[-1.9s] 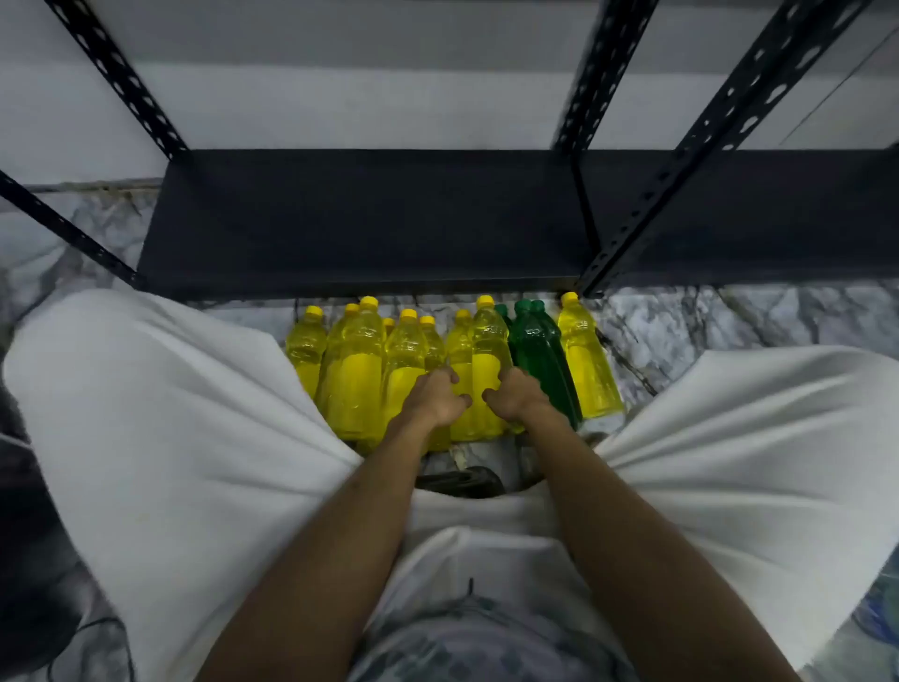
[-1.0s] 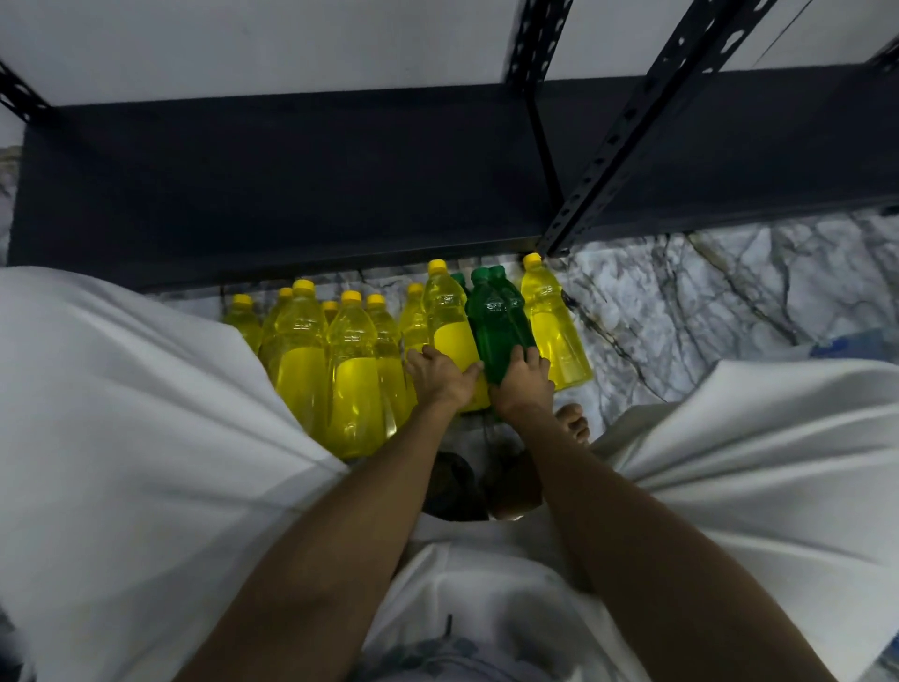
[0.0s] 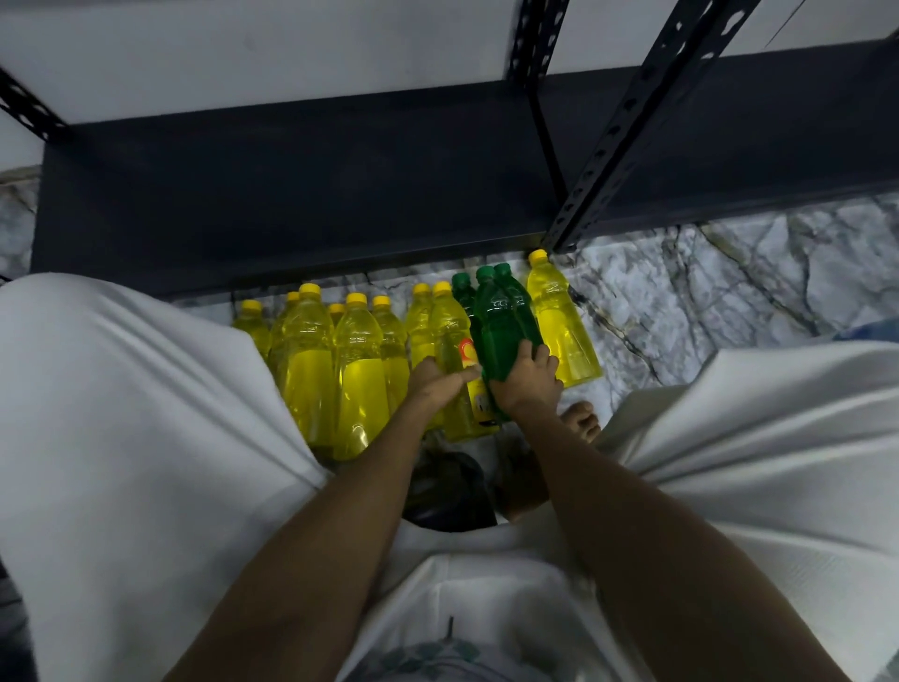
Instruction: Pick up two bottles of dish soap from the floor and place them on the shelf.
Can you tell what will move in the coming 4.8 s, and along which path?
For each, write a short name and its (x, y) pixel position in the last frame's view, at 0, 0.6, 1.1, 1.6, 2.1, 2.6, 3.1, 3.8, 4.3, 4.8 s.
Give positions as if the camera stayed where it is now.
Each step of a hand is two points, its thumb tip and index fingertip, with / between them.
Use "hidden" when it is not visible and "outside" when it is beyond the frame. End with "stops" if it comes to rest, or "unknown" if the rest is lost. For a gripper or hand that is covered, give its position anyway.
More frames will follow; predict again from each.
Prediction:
yellow dish soap bottle: (458, 357) (460, 360) (460, 360) (456, 360) (421, 319) (260, 81) hidden hidden hidden hidden
green dish soap bottle: (501, 335) (504, 344) (510, 342) (504, 345) (479, 309) (420, 56) hidden hidden hidden hidden
left hand: (481, 364)/(445, 367) (462, 367)/(428, 354) (475, 356)/(426, 355) (479, 370)/(442, 356) (444, 299)/(414, 304) (302, 39)/(254, 31) unknown
right hand: (494, 382)/(526, 345) (490, 369)/(532, 357) (500, 342)/(530, 359) (502, 319)/(515, 358) (478, 278)/(491, 323) (424, 49)/(424, 123) unknown

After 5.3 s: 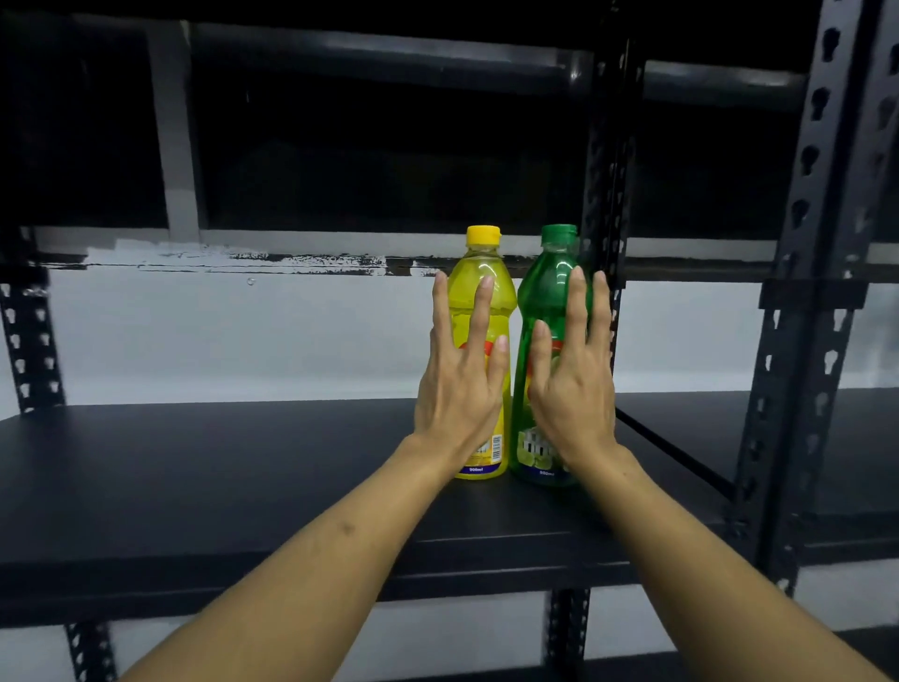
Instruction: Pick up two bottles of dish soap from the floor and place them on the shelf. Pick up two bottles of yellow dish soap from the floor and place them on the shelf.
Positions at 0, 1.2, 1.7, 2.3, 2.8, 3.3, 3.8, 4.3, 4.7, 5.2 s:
yellow dish soap bottle: (480, 352) (494, 319) (496, 320) (491, 327) (491, 327) (491, 327) hidden hidden hidden hidden
green dish soap bottle: (553, 354) (536, 320) (542, 317) (543, 326) (543, 326) (543, 326) hidden hidden hidden hidden
left hand: (501, 336)/(482, 276) (507, 314)/(495, 276) (501, 370)/(455, 320) (482, 457)/(454, 450) (489, 607)/(455, 521) outside outside outside outside outside
right hand: (544, 321)/(583, 268) (530, 306)/(557, 270) (535, 358)/(569, 341) (542, 451)/(559, 455) (552, 565)/(554, 511) outside outside outside outside outside

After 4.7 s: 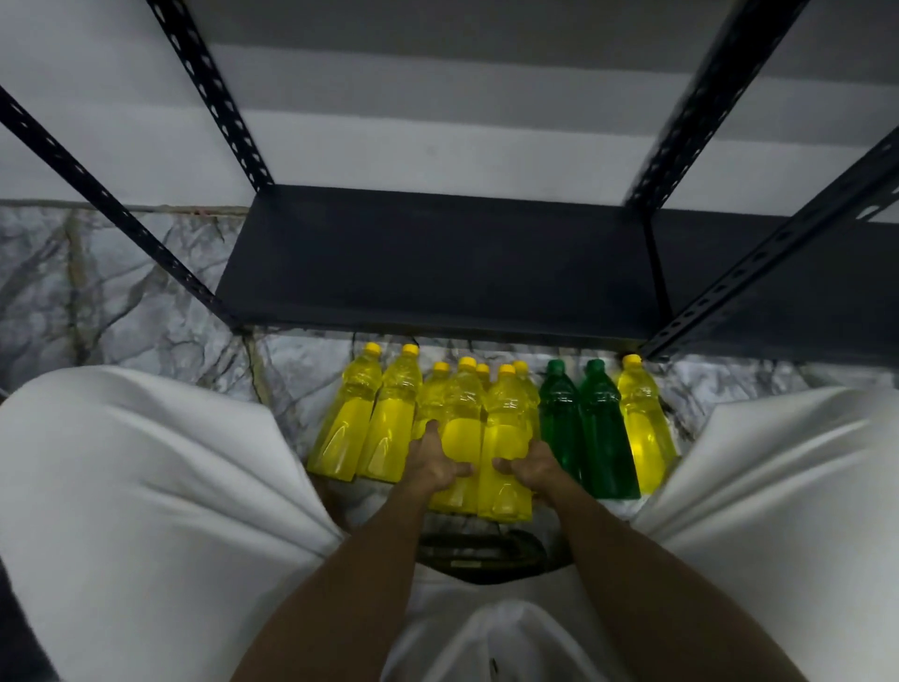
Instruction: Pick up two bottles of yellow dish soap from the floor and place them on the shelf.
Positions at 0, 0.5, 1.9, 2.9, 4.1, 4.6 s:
yellow dish soap bottle: (459, 433) (464, 446) (460, 448) (465, 451) (470, 420) (519, 365)
yellow dish soap bottle: (506, 443) (503, 442) (499, 442) (501, 445) (516, 422) (570, 362)
left hand: (475, 467)/(432, 424) (474, 459)/(431, 435) (450, 440)/(425, 438) (448, 439)/(424, 434) (479, 433)/(463, 427) (525, 343)/(499, 341)
right hand: (484, 463)/(516, 443) (487, 459)/(517, 445) (471, 464)/(525, 433) (485, 462)/(517, 441) (507, 418)/(499, 426) (573, 336)/(568, 353)

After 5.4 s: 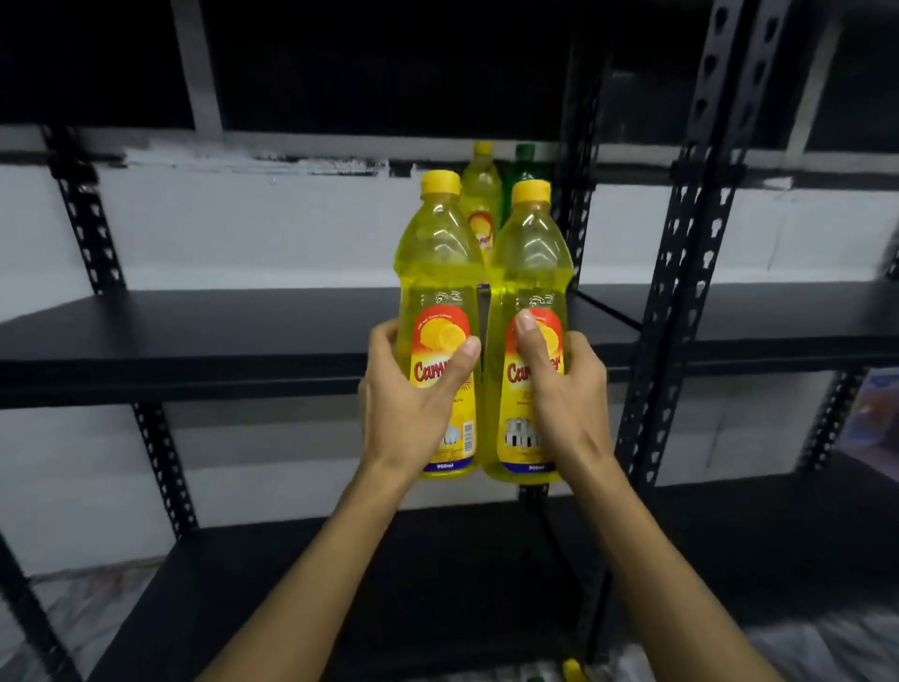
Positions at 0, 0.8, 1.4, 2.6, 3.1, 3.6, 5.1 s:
yellow dish soap bottle: (440, 326) (482, 234) (493, 234) (490, 225) (489, 223) (486, 225) hidden
yellow dish soap bottle: (530, 332) (575, 229) (557, 234) (537, 226) (533, 223) (534, 225) hidden
left hand: (473, 346)/(423, 324) (507, 246)/(464, 227) (522, 247)/(469, 218) (505, 197)/(496, 159) (508, 197)/(496, 162) (504, 250)/(469, 245) outside
right hand: (526, 321)/(525, 342) (582, 205)/(574, 234) (551, 222)/(558, 234) (534, 192)/(553, 162) (531, 193)/(551, 165) (525, 241)/(544, 236) outside

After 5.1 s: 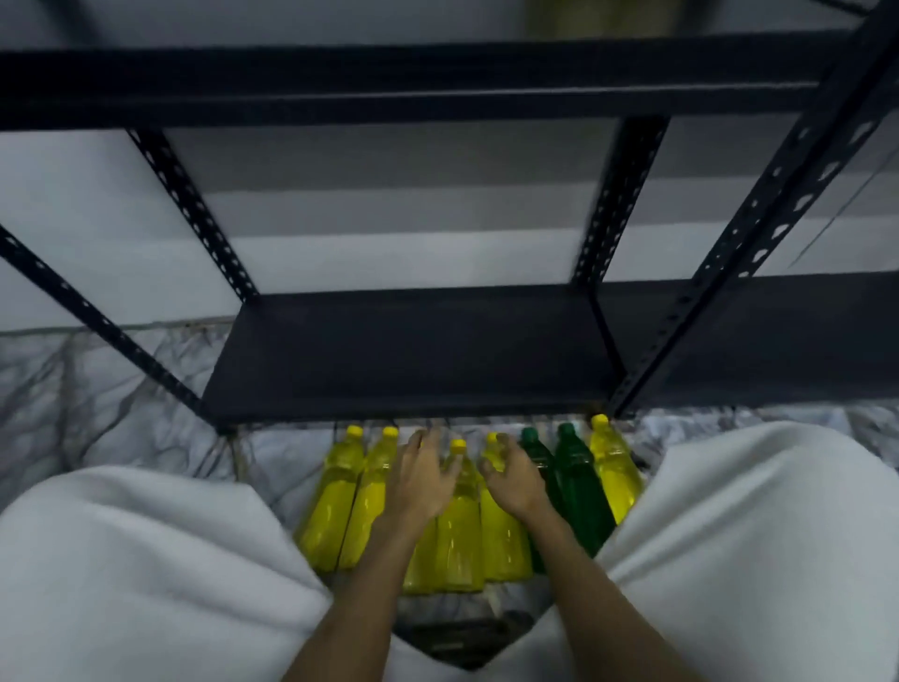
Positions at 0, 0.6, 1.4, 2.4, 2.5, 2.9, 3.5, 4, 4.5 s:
yellow dish soap bottle: (421, 541) (421, 541) (401, 461) (407, 470) (407, 469) (406, 472) (405, 465) (406, 473) (429, 449)
yellow dish soap bottle: (459, 518) (459, 518) (454, 508) (452, 506) (451, 506) (451, 505) (453, 504) (450, 497) (484, 453)
left hand: (459, 455)/(438, 424) (435, 527)/(407, 510) (425, 511)/(396, 516) (426, 511)/(399, 516) (426, 509)/(397, 515) (423, 516)/(393, 522) (425, 507)/(395, 519) (426, 516)/(400, 521) (438, 435)/(446, 455)
right hand: (475, 459)/(497, 436) (449, 526)/(470, 505) (446, 529)/(467, 510) (441, 524)/(477, 485) (439, 520)/(476, 489) (437, 528)/(470, 493) (432, 509)/(452, 494) (440, 490)/(440, 497) (466, 418)/(474, 436)

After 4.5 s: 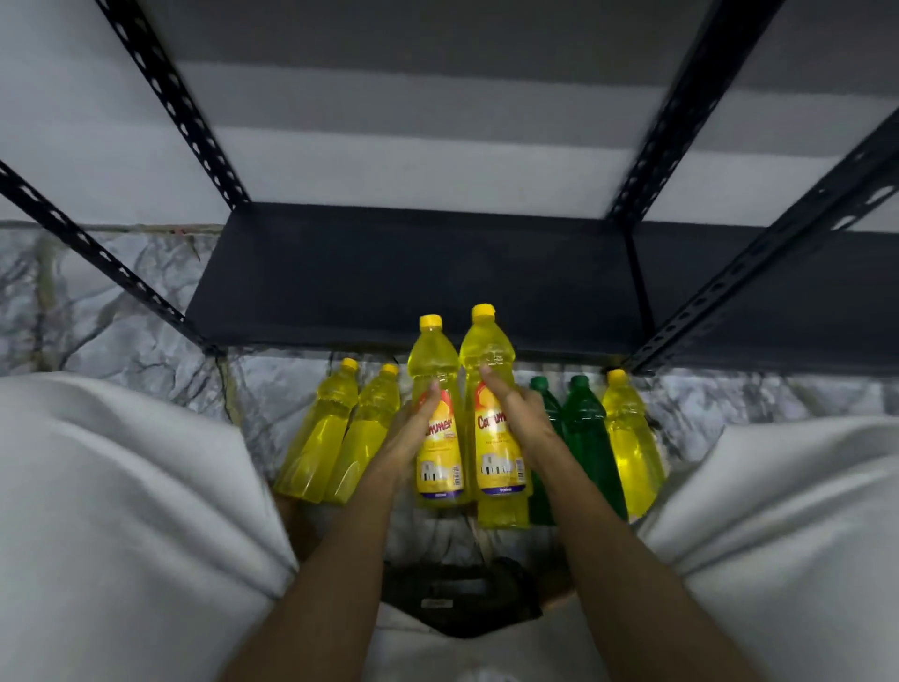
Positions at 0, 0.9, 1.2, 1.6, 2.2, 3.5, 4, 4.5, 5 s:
yellow dish soap bottle: (437, 411) (575, 193) hidden hidden hidden outside outside outside outside
yellow dish soap bottle: (493, 404) (718, 225) outside hidden hidden outside outside outside outside
left hand: (443, 380)/(450, 401) (579, 130)/(548, 190) outside unknown
right hand: (478, 364)/(483, 383) (723, 160)/(668, 190) outside unknown

